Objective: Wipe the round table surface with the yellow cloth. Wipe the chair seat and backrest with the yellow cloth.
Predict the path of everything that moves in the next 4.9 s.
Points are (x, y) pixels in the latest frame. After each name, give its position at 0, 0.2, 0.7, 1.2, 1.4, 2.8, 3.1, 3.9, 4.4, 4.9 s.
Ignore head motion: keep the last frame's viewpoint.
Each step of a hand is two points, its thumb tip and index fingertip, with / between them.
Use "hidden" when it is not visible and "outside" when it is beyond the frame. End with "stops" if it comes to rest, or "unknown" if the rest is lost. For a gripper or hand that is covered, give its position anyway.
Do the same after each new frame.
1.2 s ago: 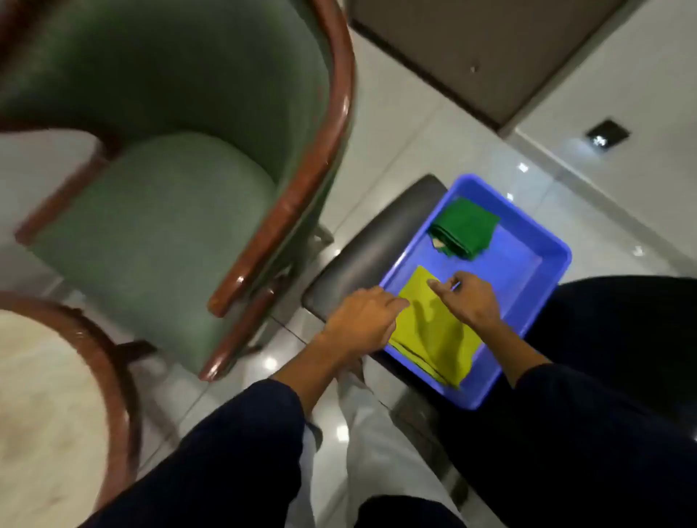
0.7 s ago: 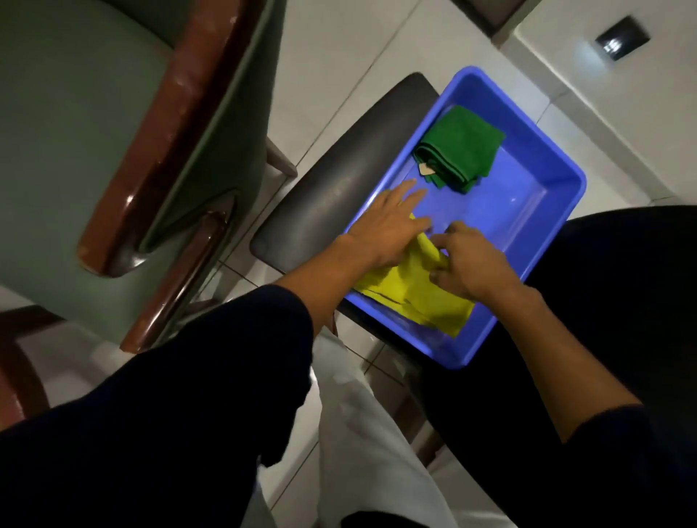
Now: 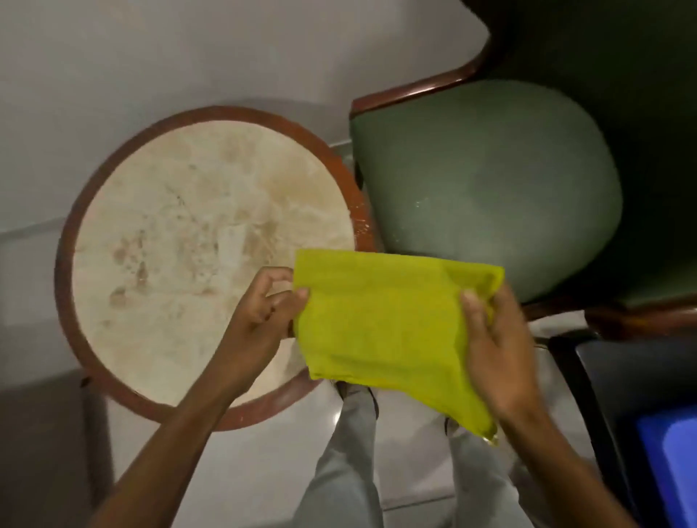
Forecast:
yellow cloth: (394, 327) (322, 308) (329, 245) (282, 223) (321, 266) (407, 201) (453, 255) outside outside outside
left hand: (312, 289)/(306, 283) (264, 283)/(258, 271) (236, 229)/(218, 204) (220, 222)/(208, 204) (222, 222)/(209, 204) (336, 187)/(323, 167) (338, 190)/(323, 168) (443, 157)/(415, 144) outside outside
right hand: (463, 292)/(455, 285) (384, 275)/(400, 268) (318, 230)/(362, 214) (254, 240)/(257, 208) (294, 285)/(290, 251) (378, 232)/(387, 190) (425, 277)/(437, 245) unknown

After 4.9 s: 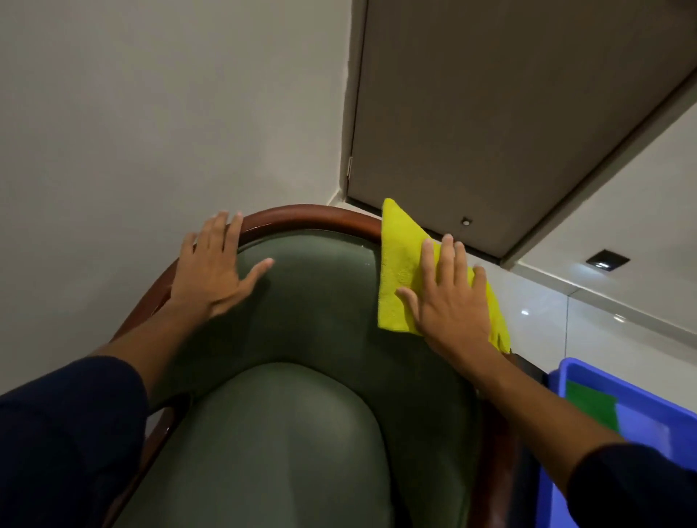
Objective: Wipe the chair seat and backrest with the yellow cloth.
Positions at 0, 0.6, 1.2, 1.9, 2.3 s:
yellow cloth: (430, 283) (386, 267) (351, 240) (425, 317) (456, 395)
left hand: (268, 257)/(234, 216) (264, 276)/(231, 224) (266, 272)/(234, 223) (258, 267)/(229, 218) (364, 404)/(341, 351)
right hand: (405, 287)/(435, 245) (368, 295)/(371, 259) (336, 239)/(364, 201) (429, 356)/(441, 325) (466, 428)/(520, 415)

